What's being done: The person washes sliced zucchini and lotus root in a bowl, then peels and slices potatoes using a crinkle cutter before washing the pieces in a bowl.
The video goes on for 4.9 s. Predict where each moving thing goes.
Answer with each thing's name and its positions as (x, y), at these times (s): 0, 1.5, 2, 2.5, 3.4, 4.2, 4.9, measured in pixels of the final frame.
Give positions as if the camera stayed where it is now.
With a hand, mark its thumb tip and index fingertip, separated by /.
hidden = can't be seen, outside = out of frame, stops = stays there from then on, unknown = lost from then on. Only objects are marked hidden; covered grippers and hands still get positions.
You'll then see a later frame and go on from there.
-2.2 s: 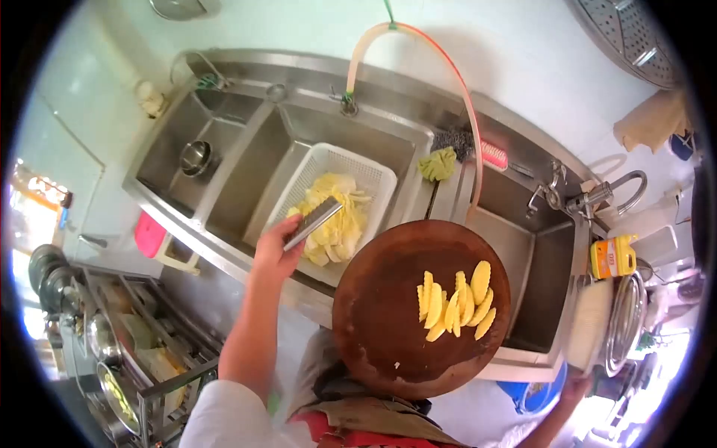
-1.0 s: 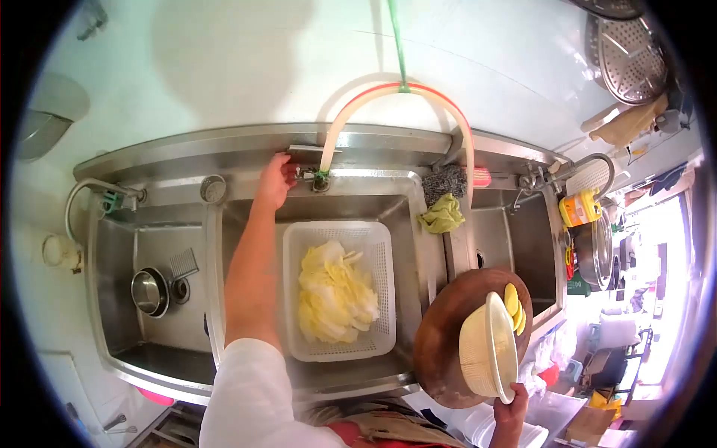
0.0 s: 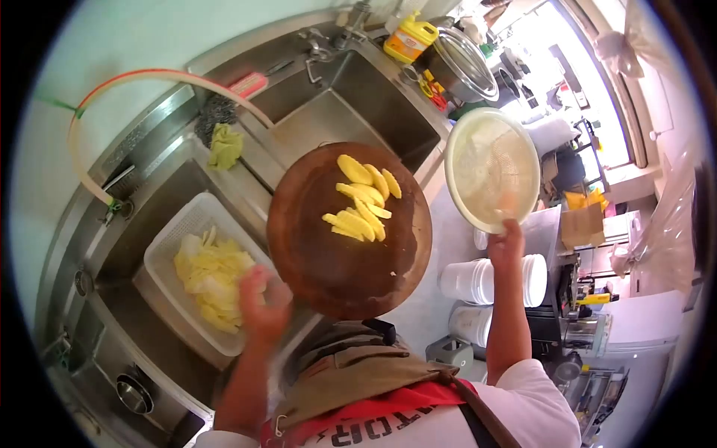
cream plastic bowl: (493, 170) (381, 125) (335, 123) (334, 118) (329, 125) (333, 116) (330, 133)
crinkle-cut potato slices: (363, 199) (385, 120) (336, 125) (334, 119) (329, 122) (329, 125) (327, 137)
small chrome faucet with swivel spout: (315, 56) (315, 56) (315, 49) (304, 72) (313, 65) stops
left hand: (276, 288)/(263, 272) (360, 71)/(349, 69) (341, 38)/(338, 46) (327, 72)/(320, 79) (349, 127)/(333, 122) (333, 121)/(325, 122) (338, 120)/(335, 120)
right hand: (499, 222)/(498, 211) (406, 129)/(396, 130) (361, 130)/(353, 132) (357, 122)/(351, 126) (355, 122)/(349, 125) (358, 112)/(351, 116) (352, 135)/(346, 135)

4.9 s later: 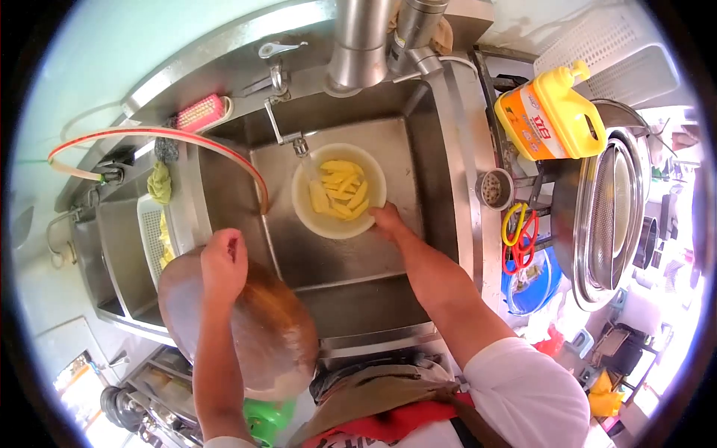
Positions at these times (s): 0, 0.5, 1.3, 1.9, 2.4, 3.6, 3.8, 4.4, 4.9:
red mesh sack of potatoes: hidden hidden (506, 233) (506, 233) (506, 233) (514, 222) (515, 227) (521, 230) (534, 242)
left hand: (239, 240)/(238, 236) (243, 244)/(242, 244) (239, 241)/(236, 235) (514, 314)/(516, 308) (490, 233)/(492, 225) (507, 210)/(507, 199) (502, 215)/(510, 206) (511, 213)/(517, 199) (555, 206)/(545, 205)
right hand: (368, 209)/(366, 201) (293, 109)/(300, 80) (343, 346)/(342, 335) (496, 308)/(495, 304) (458, 278)/(455, 276) (461, 264)/(457, 261) (461, 262)/(456, 260) (497, 238)/(495, 238) (513, 250)/(509, 245)

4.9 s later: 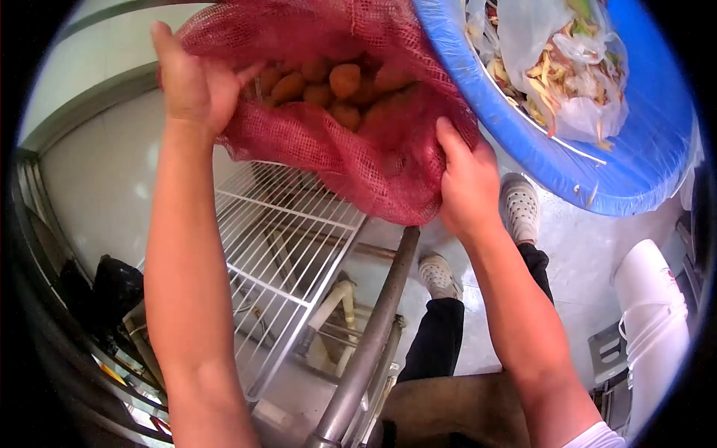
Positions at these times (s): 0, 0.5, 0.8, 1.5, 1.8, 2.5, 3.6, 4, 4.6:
red mesh sack of potatoes: (325, 110) (316, 108) (307, 165) (404, 161) (412, 160) (427, 170) (444, 193) (443, 183) (443, 169)
left hand: (170, 22)/(237, 8) (229, 20)/(236, 19) (249, 50)/(268, 56) (353, 180)/(349, 170) (372, 162)/(368, 152) (363, 153)/(354, 143) (393, 140)/(383, 132) (382, 143)/(373, 136) (360, 155)/(353, 149)
right hand: (444, 123)/(434, 116) (435, 128)/(412, 128) (377, 244)/(358, 252) (546, 217)/(506, 187) (549, 207)/(509, 181) (528, 203)/(499, 212) (520, 214)/(492, 228) (521, 212)/(496, 225) (545, 226)/(517, 197)

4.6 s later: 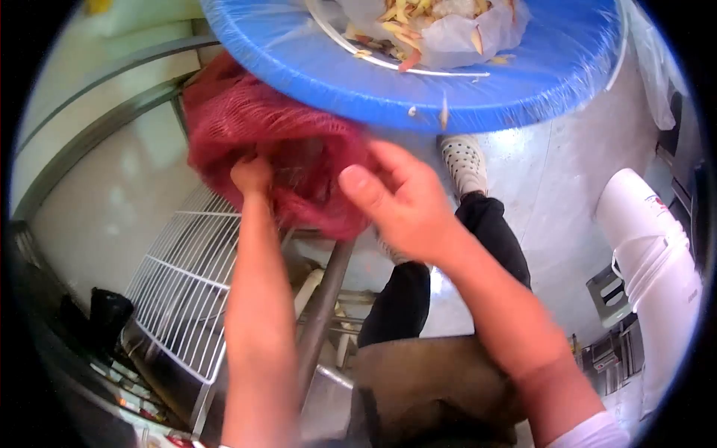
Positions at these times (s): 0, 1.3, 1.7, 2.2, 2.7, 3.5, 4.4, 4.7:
red mesh sack of potatoes: (280, 146) outside hidden hidden hidden hidden hidden hidden
whole red-skinned potato: hidden outside outside outside outside (340, 422) (344, 408) (346, 406)
left hand: (265, 150)/(261, 146) outside outside outside outside (342, 424)/(342, 422) (342, 407)/(341, 404) (344, 403)/(343, 401)
right hand: (355, 169)/(347, 148) outside outside outside (345, 416)/(341, 410) (326, 421)/(317, 425) (341, 411)/(339, 408) (343, 410)/(342, 408)

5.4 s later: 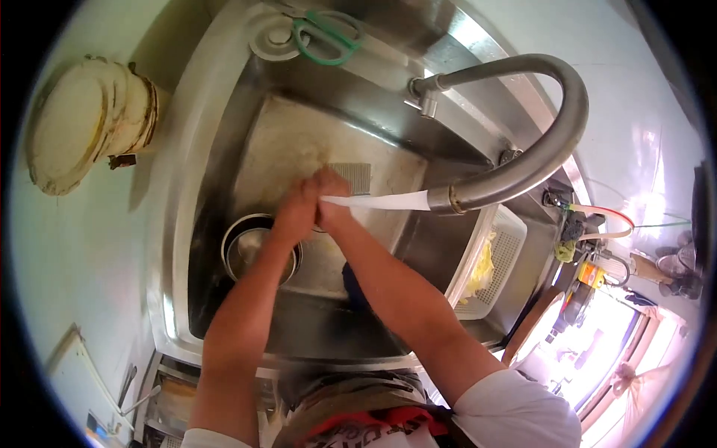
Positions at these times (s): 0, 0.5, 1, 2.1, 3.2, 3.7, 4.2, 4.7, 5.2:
whole red-skinned potato: (317, 196) (318, 197) (308, 188) (305, 198) (323, 194) (330, 210) (340, 185) (338, 229) (371, 303)
gooseneck faucet's lever handle: (427, 105) (427, 105) (427, 105) (427, 105) (427, 105) (427, 105) (413, 98) (452, 121) hidden
left hand: (315, 184)/(315, 188) (313, 188)/(310, 185) (312, 178)/(311, 187) (303, 184)/(309, 184) (324, 190)/(328, 192) (314, 194)/(333, 201) (328, 176)/(347, 166) (354, 231)/(345, 213) (371, 318)/(370, 309)
right hand: (308, 186)/(312, 181) (312, 189)/(318, 187) (311, 196)/(314, 192) (308, 205)/(313, 195) (331, 178)/(329, 170) (332, 187)/(330, 183) (404, 105)/(415, 83) (473, 124)/(460, 114) (442, 435)/(435, 428)

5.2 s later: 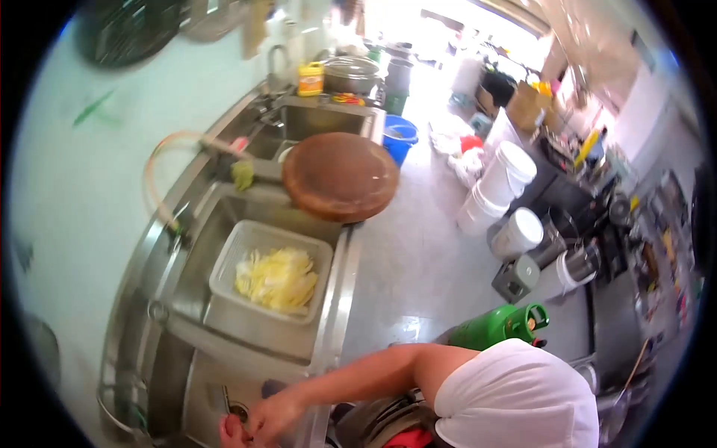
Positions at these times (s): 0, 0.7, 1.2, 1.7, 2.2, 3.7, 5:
whole red-skinned potato: (233, 427) (308, 249) (380, 102) (383, 98) (371, 82) (391, 72) (404, 122)
pink vegetable peeler: hidden hidden (308, 9) (308, 9) (308, 9) (394, 47) (405, 99)
left hand: (248, 426)/(249, 422) (307, 241)/(301, 236) (375, 92)/(377, 98) (380, 94)/(377, 98) (368, 80)/(370, 83) (385, 71)/(386, 71) (400, 121)/(404, 123)
right hand: (266, 442)/(265, 441) (471, 245)/(468, 256) (440, 139)/(443, 145) (405, 99)/(402, 103) (324, 24)/(324, 23) (394, 49)/(393, 51) (401, 109)/(402, 111)

